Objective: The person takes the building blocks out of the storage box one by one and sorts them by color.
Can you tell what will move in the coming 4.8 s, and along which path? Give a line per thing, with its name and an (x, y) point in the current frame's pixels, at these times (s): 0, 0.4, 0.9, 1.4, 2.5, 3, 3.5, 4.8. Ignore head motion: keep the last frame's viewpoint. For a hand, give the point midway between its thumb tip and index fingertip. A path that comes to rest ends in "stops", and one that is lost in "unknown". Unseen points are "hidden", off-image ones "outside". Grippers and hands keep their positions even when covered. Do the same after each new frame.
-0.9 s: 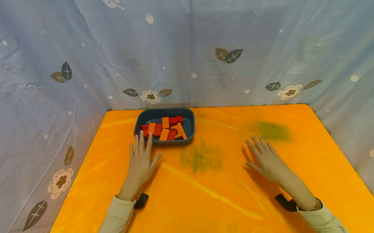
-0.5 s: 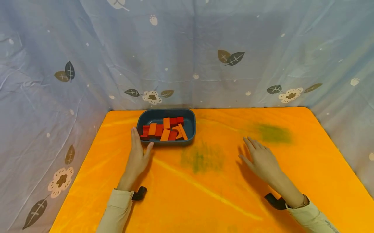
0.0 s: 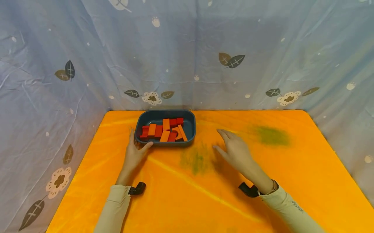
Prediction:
long flat orange block: (182, 133) (182, 133) (180, 130) (179, 129) (204, 119) (212, 124) stops
right hand: (217, 139) (191, 133) (182, 136) (179, 134) (213, 113) (220, 119) (222, 122) (176, 132)

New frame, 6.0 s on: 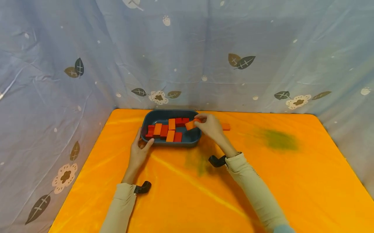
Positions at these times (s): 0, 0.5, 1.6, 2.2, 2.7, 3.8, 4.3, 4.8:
orange notched bridge block: (192, 124) (221, 120) (242, 127) (242, 127) hidden (242, 128) stops
right hand: (196, 120) (226, 115) (250, 123) (252, 121) (223, 117) (171, 132) (176, 135) (176, 133)

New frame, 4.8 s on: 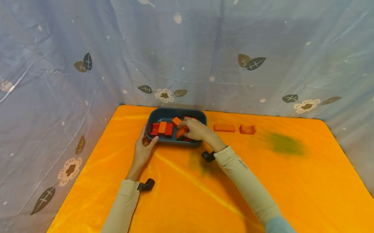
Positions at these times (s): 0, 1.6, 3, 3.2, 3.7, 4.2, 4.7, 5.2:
orange curved arch block: (182, 131) hidden (270, 131) stops

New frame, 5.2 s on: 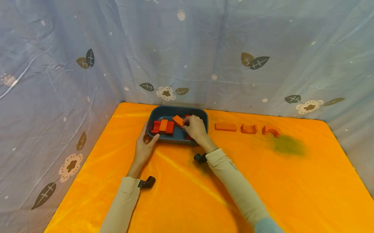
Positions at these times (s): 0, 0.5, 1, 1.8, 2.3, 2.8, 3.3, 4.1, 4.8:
orange rectangular block: (179, 121) (179, 121) (178, 120) (181, 121) (182, 121) (195, 117) (208, 115) (237, 117) (261, 122)
right hand: (182, 126) (181, 125) (180, 125) (181, 119) (183, 117) (197, 112) (214, 110) (243, 114) (269, 119)

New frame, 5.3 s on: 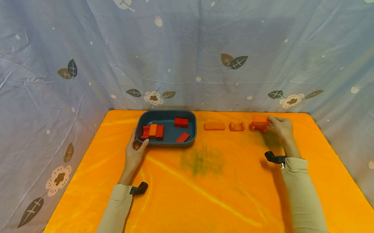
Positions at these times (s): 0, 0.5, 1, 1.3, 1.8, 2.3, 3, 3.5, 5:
orange rectangular block: (261, 122) (278, 124) (282, 129) stops
right hand: (270, 117) (288, 122) (292, 127) unknown

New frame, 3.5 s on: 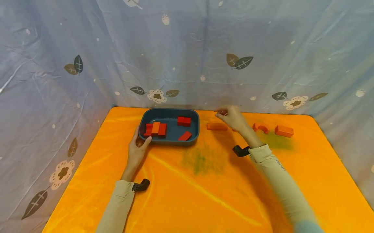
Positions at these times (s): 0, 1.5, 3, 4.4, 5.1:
orange rectangular block: (155, 128) (157, 127) (169, 121) (249, 121) (284, 125)
right hand: (216, 114) (158, 123) (169, 116) (257, 115) (295, 121)

